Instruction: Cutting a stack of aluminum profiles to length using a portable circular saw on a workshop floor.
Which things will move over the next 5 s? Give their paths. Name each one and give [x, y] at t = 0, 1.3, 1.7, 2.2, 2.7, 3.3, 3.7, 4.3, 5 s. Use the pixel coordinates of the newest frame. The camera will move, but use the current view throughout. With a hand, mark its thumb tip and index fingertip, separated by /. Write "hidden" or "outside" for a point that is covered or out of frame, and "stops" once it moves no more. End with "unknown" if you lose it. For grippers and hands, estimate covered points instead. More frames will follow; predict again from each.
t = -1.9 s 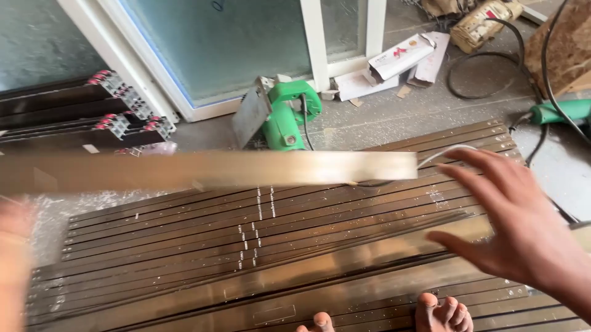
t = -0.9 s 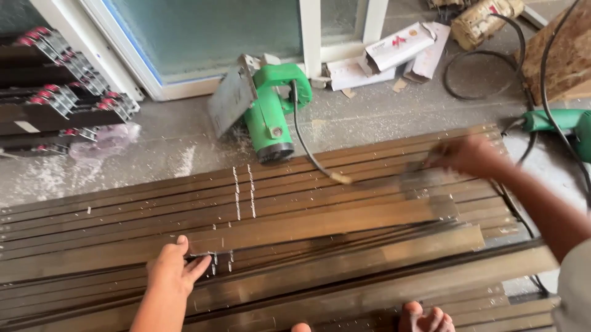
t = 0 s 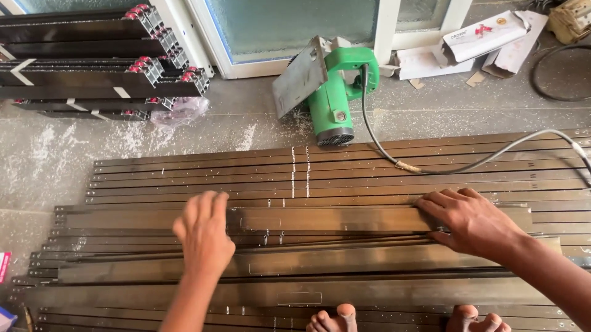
bronze aluminum profile: [291, 219] [298, 179] [306, 180] [307, 164] [315, 158] stops
bronze aluminum profile: hidden [298, 200] [303, 199] [303, 182] [311, 177] stops
bronze aluminum profile: hidden [298, 219] [302, 219] [303, 199] [311, 195] stops
bronze aluminum profile: [300, 262] [300, 262] [300, 262] [300, 262] [300, 262] [303, 256] [304, 233] [311, 233] [308, 217]
left hand: [214, 229]/[204, 193] [227, 187]/[240, 176] [236, 217]/[244, 168] [237, 220]/[251, 161] [250, 252]/[251, 220] [229, 272]/[240, 249] [234, 248]/[240, 228] [240, 245]/[250, 224] [246, 218]/[251, 213]
right hand: [432, 236]/[416, 196] [440, 188]/[436, 159] [437, 227]/[437, 167] [452, 210]/[446, 148] [452, 270]/[434, 228] [445, 265]/[424, 229] [437, 242]/[424, 207] [442, 240]/[435, 207] [447, 200]/[444, 194]

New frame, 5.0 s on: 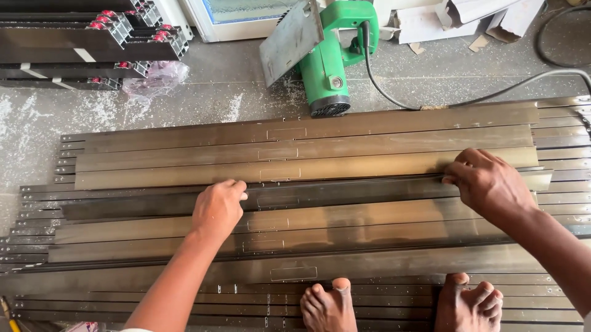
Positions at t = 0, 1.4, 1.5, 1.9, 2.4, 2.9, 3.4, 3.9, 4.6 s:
bronze aluminum profile: [303, 195] [303, 198] [307, 198] [313, 200] [313, 200] [313, 200] [313, 200] [316, 192] [311, 192]
bronze aluminum profile: [291, 219] [294, 222] [298, 221] [303, 223] [303, 223] [303, 223] [303, 223] [305, 213] [302, 211]
bronze aluminum profile: [286, 241] [286, 241] [286, 241] [286, 241] [286, 241] [286, 241] [298, 244] [300, 233] [298, 232]
long bronze aluminum profile: [294, 269] [294, 269] [294, 269] [300, 269] [298, 277] stops
left hand: [236, 196]/[242, 191] [218, 250]/[238, 186] [229, 241]/[231, 190] [226, 288]/[228, 252] [224, 295]/[222, 265] [226, 258]/[219, 238] [224, 257]/[223, 242] [230, 252]/[234, 241] [237, 296]/[240, 255]
right hand: [448, 176]/[443, 170] [453, 247]/[428, 176] [457, 245]/[433, 182] [496, 282]/[477, 241] [497, 277]/[482, 242] [503, 281]/[481, 237] [502, 282]/[481, 236] [497, 280]/[478, 239] [488, 278]/[482, 240]

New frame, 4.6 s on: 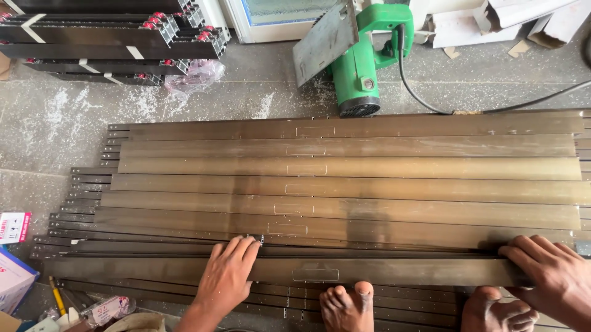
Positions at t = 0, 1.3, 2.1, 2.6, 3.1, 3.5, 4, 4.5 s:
long bronze aluminum profile: [316, 270] [334, 214] [345, 178] [344, 177] [349, 185] [356, 181] [376, 175] [376, 175]
long bronze aluminum profile: hidden hidden [351, 205] [351, 205] [355, 207] [361, 202] [382, 193] [382, 193]
long bronze aluminum profile: hidden [341, 227] [341, 227] [341, 227] [347, 224] [354, 221] [374, 211] [374, 211]
left hand: [252, 284]/[258, 245] [269, 229]/[263, 200] [288, 195]/[285, 162] [286, 181]/[284, 154] [286, 247]/[287, 167] [320, 169]/[296, 117] [332, 191]/[303, 130] [318, 244]/[331, 169]
right hand: [511, 290]/[506, 249] [547, 245]/[543, 213] [535, 223]/[546, 185] [525, 224]/[540, 195] [513, 263]/[510, 180] [492, 257]/[490, 172] [532, 240]/[502, 153] [511, 137]/[514, 99]

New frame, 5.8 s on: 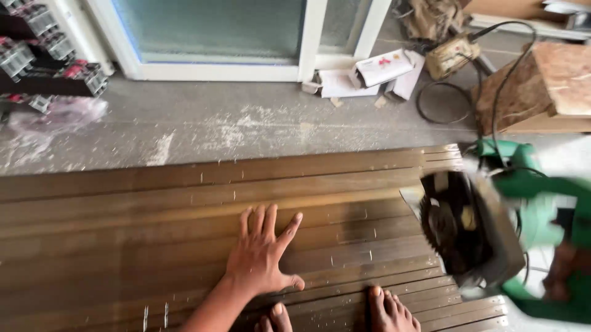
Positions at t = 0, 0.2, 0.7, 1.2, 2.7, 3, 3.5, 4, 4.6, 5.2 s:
long bronze aluminum profile: [353, 233] [359, 233] [362, 230] [356, 230] [341, 234] stops
long bronze aluminum profile: [351, 255] [358, 256] [360, 254] [353, 253] [337, 259] stops
green portable circular saw: [513, 235] [498, 272] [479, 273] [459, 260] [422, 269] [421, 267] [421, 267] [420, 269] [423, 246] [420, 244]
left hand: [300, 287]/[300, 209] [303, 294]/[300, 215] [317, 287]/[292, 201] [318, 286]/[291, 203] [312, 287]/[289, 206] stops
right hand: [371, 308]/[377, 280] [379, 310]/[380, 282] [379, 301]/[386, 282] [392, 311]/[389, 279] [466, 279]/[466, 265] [466, 279]/[466, 262] [465, 279]/[466, 262] [465, 279]/[466, 262] [479, 251]/[477, 248] [470, 254]/[466, 255]

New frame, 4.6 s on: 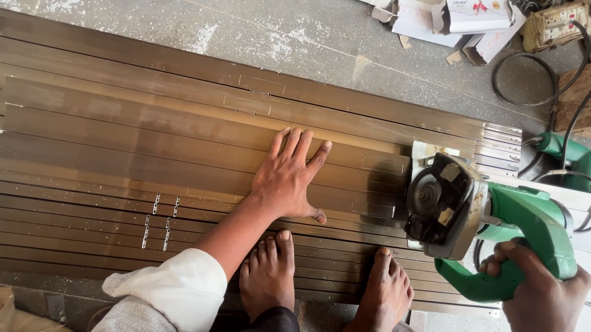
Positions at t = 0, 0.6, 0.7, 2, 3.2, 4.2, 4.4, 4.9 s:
long bronze aluminum profile: [382, 161] [380, 161] [380, 161] [383, 161] [381, 161] [378, 160] [371, 160] [358, 160]
long bronze aluminum profile: [382, 183] [380, 183] [380, 182] [383, 183] [381, 183] [368, 180] [361, 181] [352, 181]
long bronze aluminum profile: [373, 204] [372, 204] [371, 204] [372, 205] [371, 205] [364, 204] [355, 205] [347, 204]
green portable circular saw: [485, 219] [480, 216] [480, 216] [483, 217] [477, 191] [447, 192] [438, 186] [429, 182]
left hand: [321, 227]/[327, 141] [320, 227]/[326, 141] [320, 227]/[326, 140] [320, 227]/[327, 141] [320, 227]/[326, 144] [321, 228]/[318, 139] stops
right hand: [508, 250]/[507, 247] [496, 250]/[491, 249] [497, 249]/[493, 248] [501, 253]/[500, 242] [504, 212]/[501, 210] [477, 227]/[475, 221] [462, 211]/[462, 206] [454, 205]/[453, 201]

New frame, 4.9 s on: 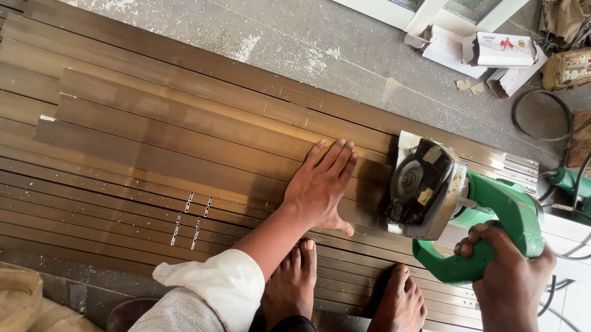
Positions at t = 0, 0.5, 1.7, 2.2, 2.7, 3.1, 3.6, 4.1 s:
long bronze aluminum profile: [392, 174] [391, 173] [380, 171] stops
green portable circular saw: [462, 203] [462, 201] [463, 227] [463, 228] [466, 230] [469, 242] [453, 256] [450, 254]
right hand: [486, 227]/[485, 223] [485, 226]/[483, 221] [490, 267]/[490, 256] [481, 279]/[476, 266] [480, 280]/[474, 269] [487, 280]/[489, 263] [472, 292]/[477, 276] [465, 287]/[470, 275]

